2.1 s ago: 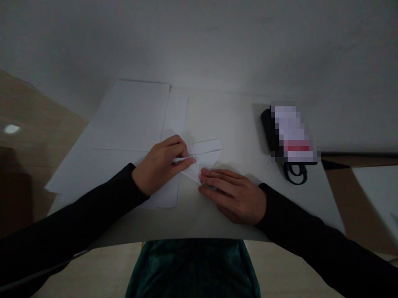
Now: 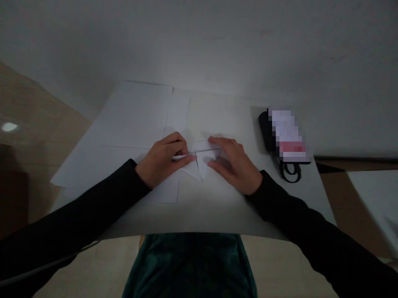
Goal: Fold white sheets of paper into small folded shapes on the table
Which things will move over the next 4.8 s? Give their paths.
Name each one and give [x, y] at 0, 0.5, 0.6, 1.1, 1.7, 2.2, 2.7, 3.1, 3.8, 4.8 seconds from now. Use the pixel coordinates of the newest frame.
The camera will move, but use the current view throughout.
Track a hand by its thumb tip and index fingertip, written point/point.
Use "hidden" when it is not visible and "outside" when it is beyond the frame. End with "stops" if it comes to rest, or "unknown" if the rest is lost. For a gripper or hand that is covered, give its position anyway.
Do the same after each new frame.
small folded white paper: [200, 160] [198, 171] [196, 170] [194, 168] [193, 167] [193, 167] [193, 166] [193, 164] [196, 165] [198, 166]
left hand: [194, 157]/[186, 159] [179, 199]/[193, 197] [179, 204]/[198, 201] [176, 213]/[200, 198] [178, 214]/[199, 189] [178, 214]/[200, 189] [179, 215]/[200, 189] [181, 199]/[205, 188] [182, 186]/[201, 191] [182, 182]/[201, 189]
right hand: [212, 166]/[208, 144] [218, 193]/[213, 190] [215, 190]/[213, 189] [202, 167]/[206, 170] [204, 164]/[205, 169] [203, 164]/[205, 168] [203, 165]/[204, 169] [202, 163]/[204, 169] [210, 199]/[196, 196] [207, 202]/[191, 196]

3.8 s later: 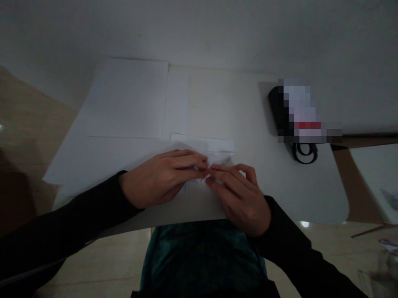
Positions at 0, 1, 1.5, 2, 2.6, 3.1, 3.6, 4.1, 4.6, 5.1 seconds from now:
small folded white paper: [202, 152] [204, 153] [204, 154] [208, 156] [201, 160] [199, 159] [200, 160] stops
left hand: [189, 175]/[210, 180] [188, 172]/[210, 177] [187, 174]/[211, 178] [186, 194]/[214, 179] [177, 174]/[195, 176] [193, 166]/[181, 166] [194, 162]/[180, 164] [196, 160]/[181, 161] [198, 158]/[185, 159] [198, 157]/[191, 155]
right hand: [220, 187]/[205, 185] [217, 191]/[200, 185] [219, 190]/[203, 183] [238, 166]/[224, 157] [229, 175]/[213, 163] [218, 187]/[203, 176] [218, 189]/[204, 179] [215, 188]/[201, 179] [216, 191]/[199, 181] [213, 196]/[198, 188]

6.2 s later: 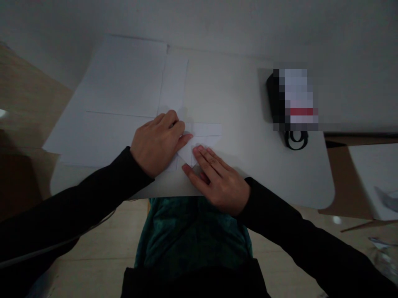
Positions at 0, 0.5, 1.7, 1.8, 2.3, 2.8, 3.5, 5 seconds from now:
small folded white paper: [195, 141] [195, 141] [190, 141] [190, 141] [190, 141] [190, 140] [187, 140] [194, 154]
left hand: [188, 136]/[181, 136] [188, 136]/[181, 136] [171, 178]/[190, 162] [171, 179]/[190, 162] [170, 179]/[190, 161] [169, 179]/[190, 161] [165, 181]/[184, 158] [188, 170]/[186, 169]
right hand: [200, 178]/[183, 167] [199, 178]/[186, 164] [201, 178]/[186, 164] [201, 178]/[186, 164] [202, 179]/[186, 164] [203, 176]/[185, 164] [201, 173]/[185, 166] [200, 150]/[207, 154]

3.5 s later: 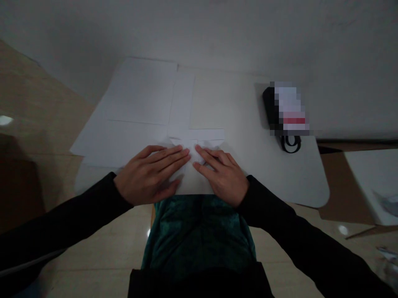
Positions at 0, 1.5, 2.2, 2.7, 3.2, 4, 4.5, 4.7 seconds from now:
small folded white paper: [195, 144] [201, 156] [203, 152] [206, 146] [209, 148] [211, 143] stops
left hand: [176, 180]/[193, 159] [197, 170]/[194, 169] [197, 171]/[204, 159] [198, 151]/[198, 145] [205, 158]/[206, 145] [213, 154]/[216, 130] [210, 151]/[209, 127] [211, 150]/[207, 128]
right hand: [207, 174]/[193, 167] [206, 153]/[212, 156] [206, 153]/[214, 157] [212, 144]/[211, 134] [215, 151]/[216, 139] [213, 143]/[216, 132] [218, 138]/[216, 127] [218, 137]/[216, 125]

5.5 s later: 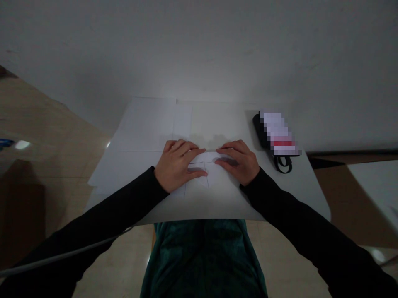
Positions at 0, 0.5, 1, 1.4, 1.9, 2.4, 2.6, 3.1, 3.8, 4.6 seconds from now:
small folded white paper: [208, 166] [209, 169] [210, 173] [211, 175] [209, 183] [211, 159] [208, 157] [208, 156] [209, 160] [211, 142]
left hand: [207, 176]/[205, 152] [207, 176]/[204, 158] [205, 176]/[207, 168] [205, 186]/[210, 173] [211, 193]/[210, 171] [216, 168]/[211, 146] [213, 169]/[202, 150] [197, 154]/[190, 135] [205, 165]/[203, 150] [199, 141]/[196, 132]
right hand: [217, 161]/[215, 153] [216, 163]/[216, 160] [220, 169]/[214, 171] [221, 175]/[212, 174] [215, 179]/[207, 172] [212, 159]/[206, 149] [219, 158]/[212, 149] [220, 154]/[222, 153] [215, 163]/[225, 143] [230, 148]/[230, 139]

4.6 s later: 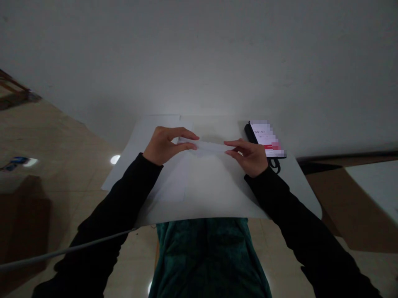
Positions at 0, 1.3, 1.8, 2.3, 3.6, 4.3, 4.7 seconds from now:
small folded white paper: [208, 147] [205, 160] [209, 160] [210, 159] [208, 158] stops
left hand: [199, 146]/[196, 140] [192, 163]/[185, 170] [206, 164]/[199, 159] [207, 164]/[201, 161] [214, 186]/[218, 169] [199, 188]/[198, 170] [193, 177]/[195, 159]
right hand: [225, 152]/[224, 145] [219, 161]/[221, 158] [217, 160]/[221, 160] [218, 159]/[220, 155] [222, 173]/[218, 166] [224, 172]/[221, 166] [224, 165]/[226, 164]

